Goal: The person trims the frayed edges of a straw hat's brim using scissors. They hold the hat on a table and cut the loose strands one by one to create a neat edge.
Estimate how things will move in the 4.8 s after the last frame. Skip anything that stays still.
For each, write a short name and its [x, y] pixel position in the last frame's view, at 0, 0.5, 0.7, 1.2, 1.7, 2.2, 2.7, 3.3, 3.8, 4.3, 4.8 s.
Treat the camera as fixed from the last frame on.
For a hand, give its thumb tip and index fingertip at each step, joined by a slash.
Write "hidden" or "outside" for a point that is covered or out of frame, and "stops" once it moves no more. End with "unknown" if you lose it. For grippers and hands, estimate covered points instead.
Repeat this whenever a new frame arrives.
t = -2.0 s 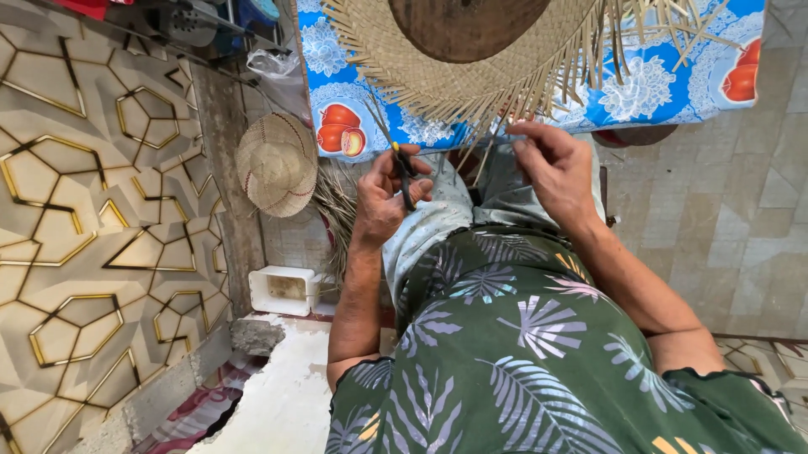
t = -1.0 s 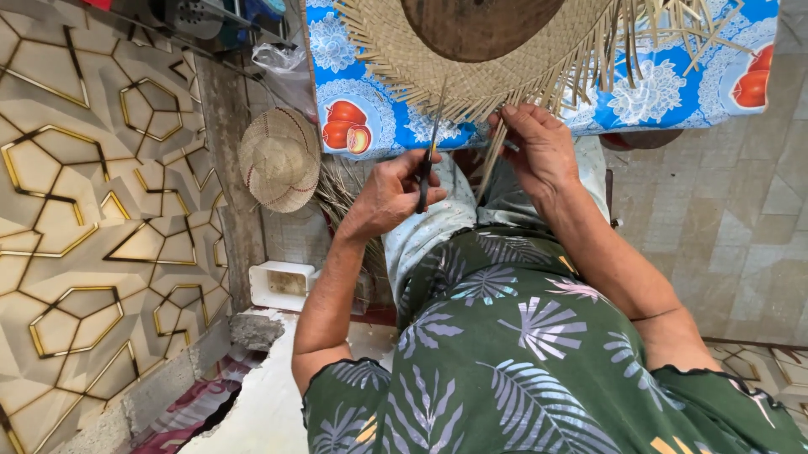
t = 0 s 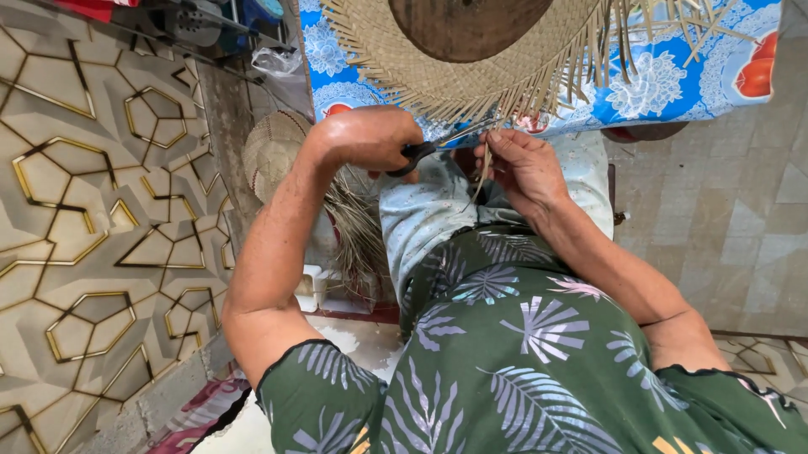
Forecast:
black-handled scissors: [436, 145] [449, 134] [453, 132] [457, 124] [457, 126] [455, 128] [405, 154] [403, 145] [414, 151] [415, 153] [437, 149]
left hand: [416, 179]/[405, 170] [417, 161]/[420, 160] [419, 156]/[406, 157] [417, 132]/[416, 150] [412, 130]/[408, 149] [410, 138]/[409, 158] [396, 196]/[385, 185] [427, 186]/[422, 144] [442, 190]/[436, 151] [442, 194]/[433, 153] [431, 192]/[426, 168]

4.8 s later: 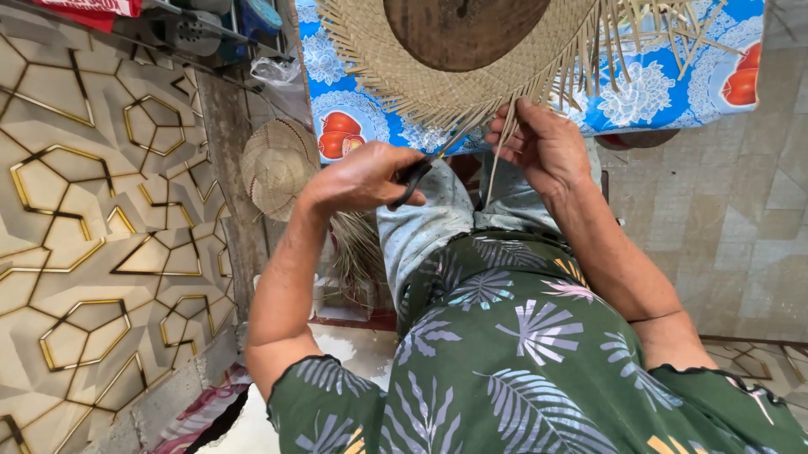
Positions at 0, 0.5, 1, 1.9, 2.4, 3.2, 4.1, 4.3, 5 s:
black-handled scissors: [433, 158] [447, 137] [457, 133] [479, 122] [481, 122] [481, 122] [405, 157] [393, 167] [394, 158]
long thin straw strands: [500, 149] [513, 158] [510, 163] [512, 162] [513, 162] [520, 163] [687, 22] hidden hidden
left hand: [427, 199]/[423, 175] [430, 181]/[411, 169] [434, 171]/[418, 159] [441, 133]/[437, 155] [446, 141]/[439, 155] [438, 127]/[436, 146] [401, 200]/[399, 180] [397, 214]/[396, 190] [425, 191]/[415, 159]
right hand: [521, 100]/[504, 112] [515, 113]/[509, 123] [514, 123]/[504, 133] [511, 125]/[503, 137] [512, 126]/[503, 136] [513, 127]/[507, 137] outside outside [562, 119]/[555, 104]

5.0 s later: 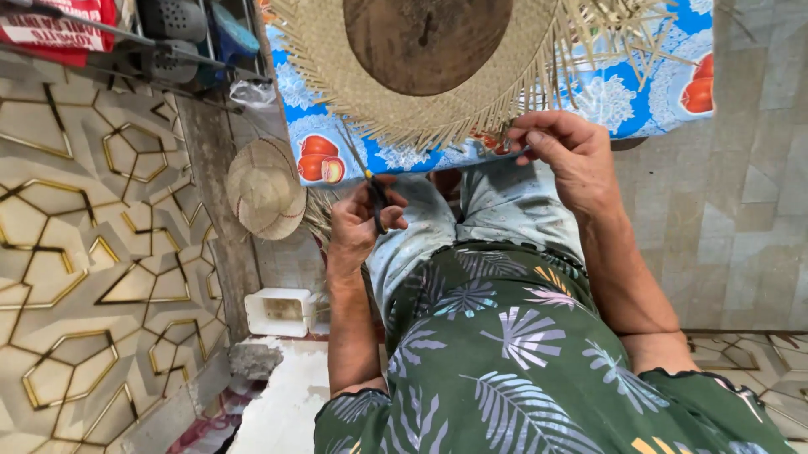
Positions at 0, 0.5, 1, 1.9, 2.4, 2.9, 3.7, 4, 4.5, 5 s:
black-handled scissors: [370, 179] [372, 184] [375, 195] [415, 112] [422, 117] [411, 120] [384, 192] [393, 186] [395, 174] [403, 164]
left hand: [403, 210]/[391, 179] [405, 214]/[392, 187] [404, 222]/[389, 193] [429, 134]/[399, 116] [416, 152]/[402, 120] [409, 150]/[395, 125] [400, 226]/[390, 203] [389, 230]/[370, 218] [383, 204]/[375, 191] [392, 194]/[385, 179]
right hand: [528, 136]/[521, 122] [467, 179]/[461, 161] [448, 149]/[472, 142] [447, 144]/[451, 144] [445, 148]/[448, 155] [446, 146]/[451, 148] [457, 150]/[460, 144] [452, 136]/[450, 142] [460, 140]/[458, 142] [454, 140]/[455, 149]

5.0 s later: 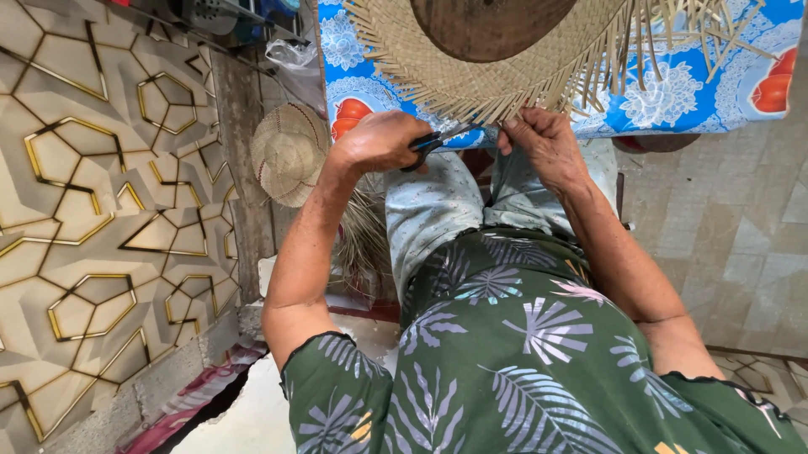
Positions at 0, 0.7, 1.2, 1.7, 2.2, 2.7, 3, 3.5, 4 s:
black-handled scissors: [442, 137] [446, 142] [450, 142] [451, 137] [450, 138] [448, 138] [448, 137] [457, 134] [459, 135]
right hand: [499, 117]/[499, 127] [504, 117]/[502, 131] [513, 115]/[508, 124] [525, 141]/[530, 127] [527, 143]/[521, 130] [518, 129]/[513, 126] [504, 130]/[499, 135] stops

